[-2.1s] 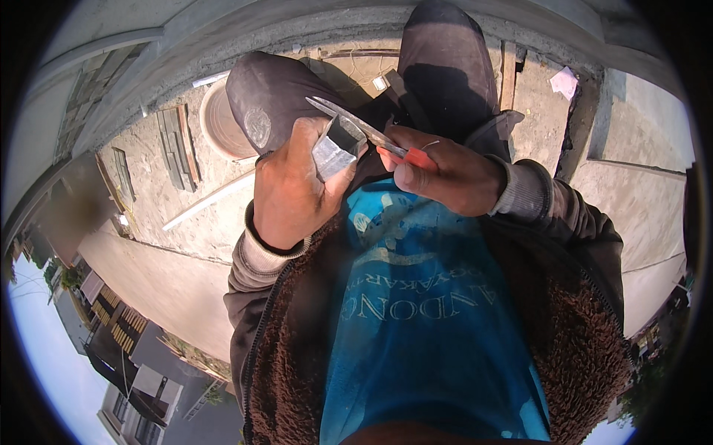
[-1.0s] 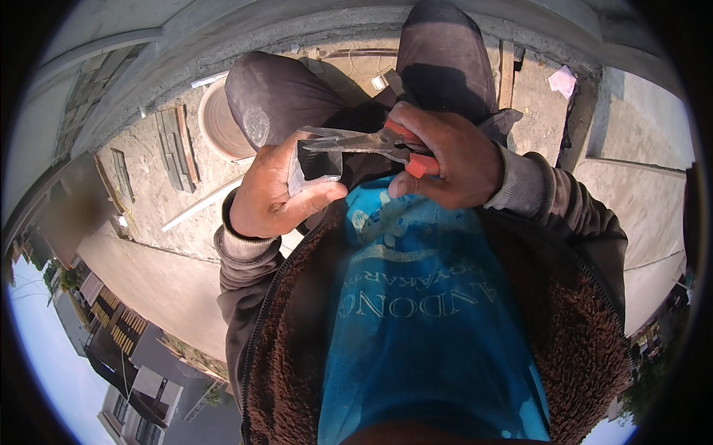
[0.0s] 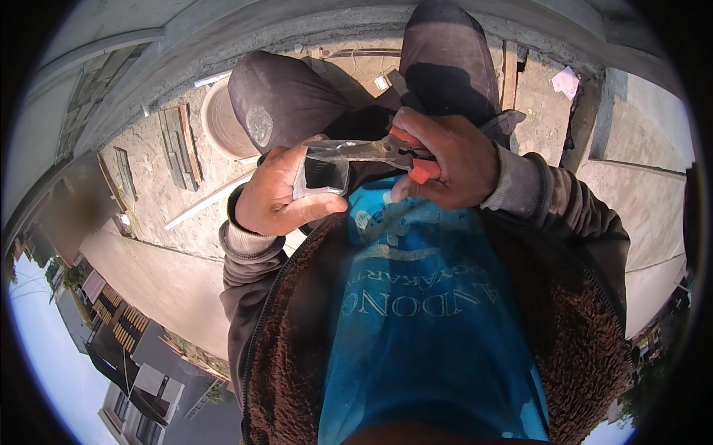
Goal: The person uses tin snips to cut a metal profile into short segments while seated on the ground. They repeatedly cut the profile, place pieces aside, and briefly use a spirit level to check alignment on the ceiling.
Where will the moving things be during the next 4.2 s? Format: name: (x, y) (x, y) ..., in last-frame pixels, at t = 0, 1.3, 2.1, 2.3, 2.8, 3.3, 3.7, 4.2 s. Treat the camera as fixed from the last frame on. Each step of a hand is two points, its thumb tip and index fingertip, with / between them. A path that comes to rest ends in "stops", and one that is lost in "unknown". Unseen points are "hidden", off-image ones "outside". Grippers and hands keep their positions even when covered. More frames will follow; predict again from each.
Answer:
silver square metal profile: (323, 177) (315, 149) (345, 127) (345, 127) (338, 124) (316, 142) (320, 133) (275, 158)
red-handled tin snips: (390, 151) (404, 132) (396, 120) (394, 122) (390, 120) (399, 139) (397, 124) (475, 67)
left hand: (344, 210)/(334, 146) (342, 155)/(351, 135) (363, 147)/(353, 117) (360, 146)/(350, 121) (360, 143)/(340, 111) (345, 150)/(319, 134) (346, 142)/(320, 115) (281, 160)/(306, 135)
right hand: (391, 204)/(402, 142) (398, 172)/(413, 150) (400, 154)/(399, 146) (403, 155)/(389, 135) (389, 156)/(398, 134) (402, 178)/(407, 159) (403, 153)/(404, 134) (461, 87)/(487, 65)

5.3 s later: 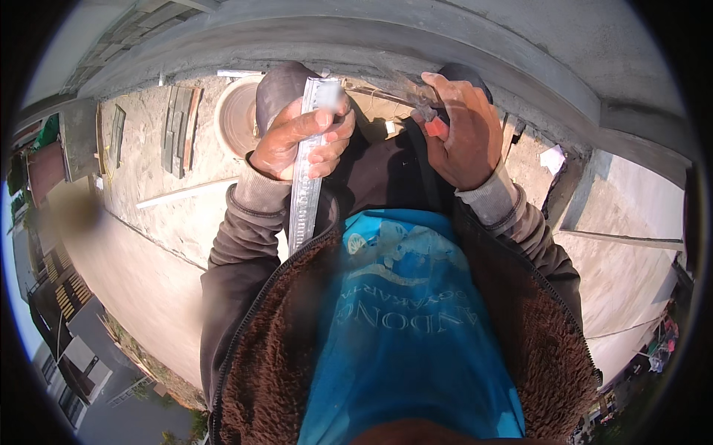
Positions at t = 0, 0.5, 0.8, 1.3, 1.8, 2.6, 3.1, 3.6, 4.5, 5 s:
silver square metal profile: (310, 154) (333, 129) (346, 131) (342, 132) (313, 156) (343, 132) (354, 135) (355, 137) (346, 130) (312, 138)
red-handled tin snips: (428, 106) (400, 165) (406, 155) (401, 165) (545, 103) (399, 158) (401, 158) (401, 162) (407, 150) (473, 144)
left hand: (312, 107)/(340, 108) (363, 139)/(326, 123) (365, 140)/(330, 120) (369, 143)/(336, 117) (325, 164)/(300, 148) (360, 139)/(334, 116) (363, 146)/(339, 126) (366, 148)/(340, 134) (368, 142)/(335, 126) (340, 138)/(324, 125)
right hand: (423, 113)/(433, 77) (396, 190)/(394, 188) (400, 179)/(401, 173) (395, 186)/(392, 192) (491, 109)/(488, 118) (392, 182)/(402, 177) (395, 183)/(404, 174) (392, 185)/(407, 180) (400, 170)/(412, 161) (458, 161)/(486, 148)

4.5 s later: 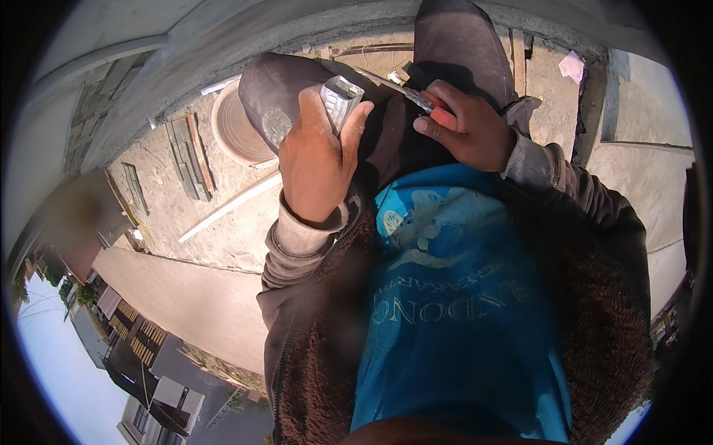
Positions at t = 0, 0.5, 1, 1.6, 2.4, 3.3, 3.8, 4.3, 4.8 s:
silver square metal profile: (340, 102) (302, 128) (332, 116) (350, 129) (353, 134) (350, 133) (355, 127) (358, 129) (366, 130)
red-handled tin snips: (418, 99) (487, 70) (458, 87) (414, 124) (408, 131) (425, 119) (426, 129) stops
left hand: (368, 106)/(326, 102) (330, 117)/(311, 107) (361, 109)/(320, 92) (362, 137)/(333, 105) (367, 142)/(338, 110) (364, 140)/(335, 112) (372, 133)/(343, 108) (376, 131)/(345, 109) (381, 137)/(354, 113)
right hand: (418, 125)/(428, 109) (477, 93)/(503, 71) (450, 112)/(448, 110) (416, 156)/(421, 145) (411, 165)/(401, 153) (433, 141)/(444, 111) (429, 161)/(444, 148) stops

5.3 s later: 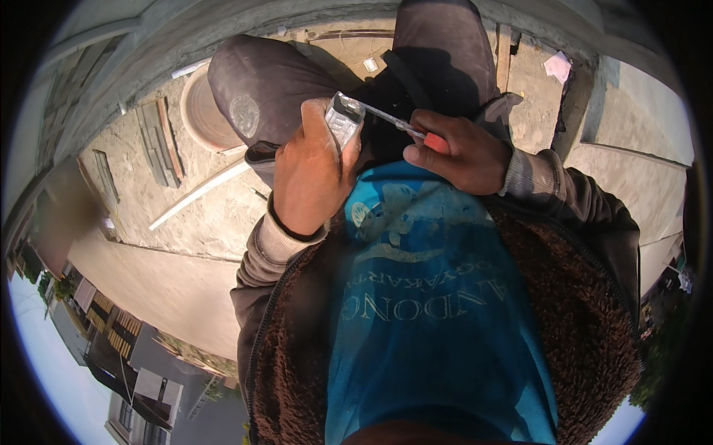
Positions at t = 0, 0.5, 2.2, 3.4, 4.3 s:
silver square metal profile: (343, 121) (337, 122) (347, 126) (351, 131) (331, 138)
left hand: (354, 133)/(329, 109) (356, 129)/(325, 112) (374, 139)/(352, 114) (380, 147)/(349, 121) (375, 141)/(361, 112)
right hand: (404, 155)/(424, 147) (397, 155)/(417, 147) (403, 153)/(411, 143) (404, 158)/(414, 151) (393, 157)/(410, 138)

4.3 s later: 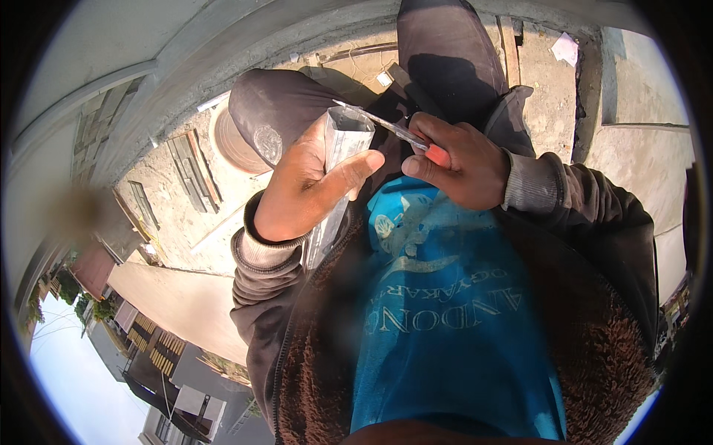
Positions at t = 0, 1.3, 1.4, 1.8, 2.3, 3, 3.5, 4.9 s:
silver square metal profile: (340, 158) (344, 168) (341, 160) (351, 164) (339, 160) (353, 160) (349, 161) (320, 149)
red-handled tin snips: (405, 135) (419, 137) (413, 132) (413, 134) (405, 137) (418, 139) (419, 145) (390, 36)
left hand: (378, 156)/(366, 129) (381, 175)/(380, 160) (378, 172)/(375, 159) (386, 171)/(385, 161) (366, 179)/(371, 166) (363, 179)/(372, 145) (353, 181)/(368, 153) (335, 65)/(342, 61)
right hand: (402, 168)/(419, 147) (412, 169)/(423, 148) (409, 167)/(419, 145) (417, 167)/(424, 154) (407, 171)/(422, 157) (416, 180)/(428, 136) (413, 181)/(431, 148) (381, 58)/(406, 15)

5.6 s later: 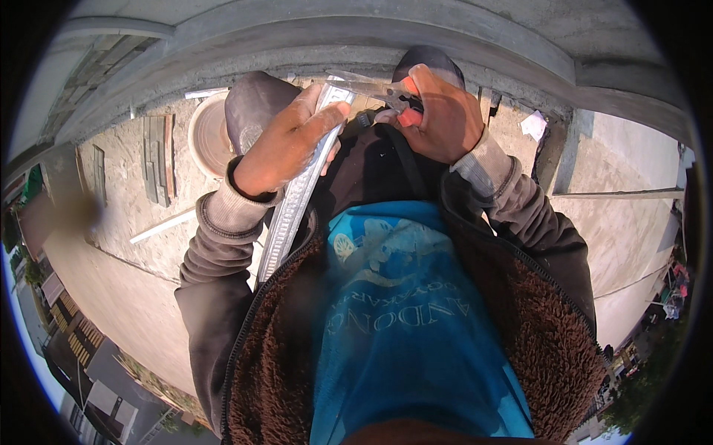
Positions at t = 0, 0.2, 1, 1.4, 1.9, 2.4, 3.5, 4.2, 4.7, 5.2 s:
red-handled tin snips: (392, 97) (390, 98) (376, 96) (374, 102) (373, 102) (404, 69) (433, 99) (436, 101) stops
left hand: (346, 105)/(342, 111) (346, 109)/(339, 110) (337, 99)/(332, 110) (337, 106)/(329, 114) (337, 106)/(333, 120) (321, 92)/(329, 104) unknown
right hand: (386, 115)/(411, 88) (386, 115)/(408, 89) (360, 128)/(395, 89) (362, 135)/(390, 91) (358, 138)/(390, 94) (387, 94)/(398, 95) (440, 91)/(416, 107) (442, 94)/(416, 108) (447, 93)/(421, 107) (448, 94)/(423, 108)

